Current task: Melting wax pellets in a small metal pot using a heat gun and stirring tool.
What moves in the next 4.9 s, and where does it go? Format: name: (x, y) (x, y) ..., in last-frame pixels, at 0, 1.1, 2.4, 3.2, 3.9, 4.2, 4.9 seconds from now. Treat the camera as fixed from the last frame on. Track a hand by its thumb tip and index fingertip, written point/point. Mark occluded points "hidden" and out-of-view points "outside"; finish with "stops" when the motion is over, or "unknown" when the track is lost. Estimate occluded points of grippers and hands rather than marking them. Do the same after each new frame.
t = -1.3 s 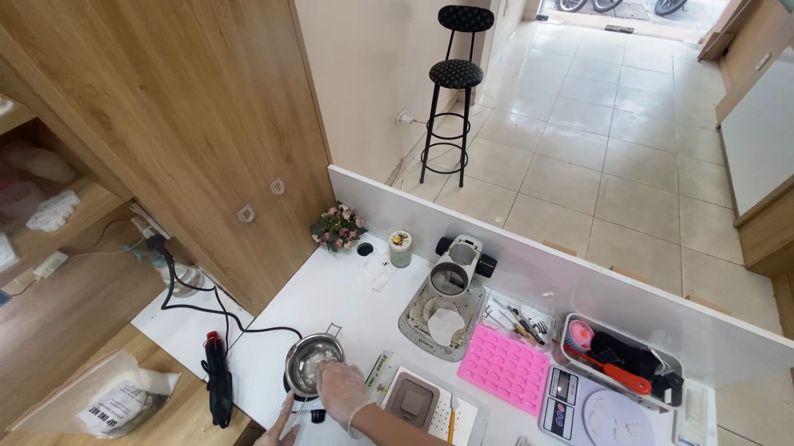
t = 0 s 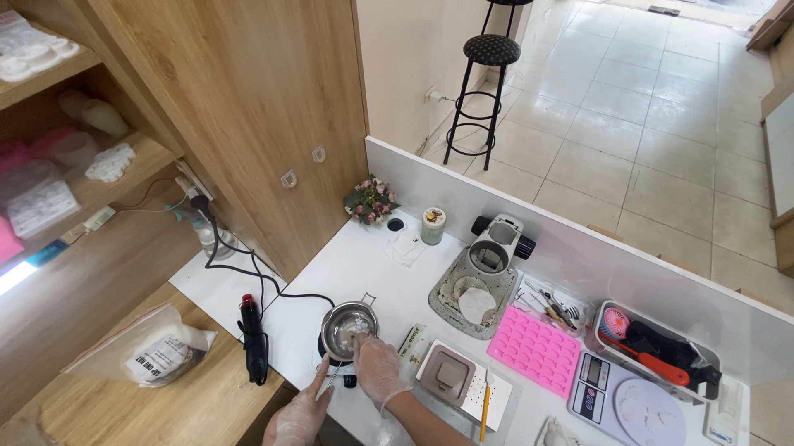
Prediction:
small stirring tool: (355, 336) (362, 336) (354, 327) (358, 326) (373, 320) (370, 322) (366, 332)
right hand: (355, 343)/(361, 345) (366, 343)/(367, 343) (362, 327)/(364, 326) (366, 322)/(364, 326) (377, 312)/(378, 317) (377, 314)/(380, 321) (369, 323)/(376, 329)

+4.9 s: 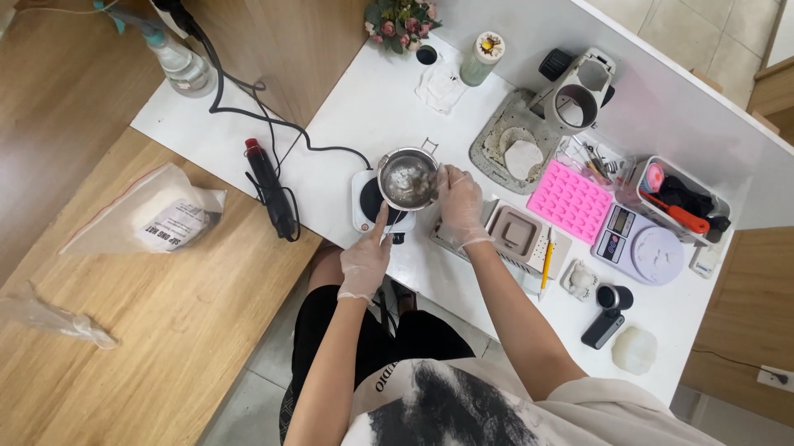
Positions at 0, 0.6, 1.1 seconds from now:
small metal melting pot: (408, 178) (400, 193) (398, 195)
small stirring tool: (429, 181) (430, 186) (413, 195)
left hand: (390, 241)/(384, 203) (380, 252)/(374, 215) (378, 256)/(372, 220)
right hand: (437, 171)/(437, 178) (437, 178)/(433, 189) (421, 183)/(421, 188)

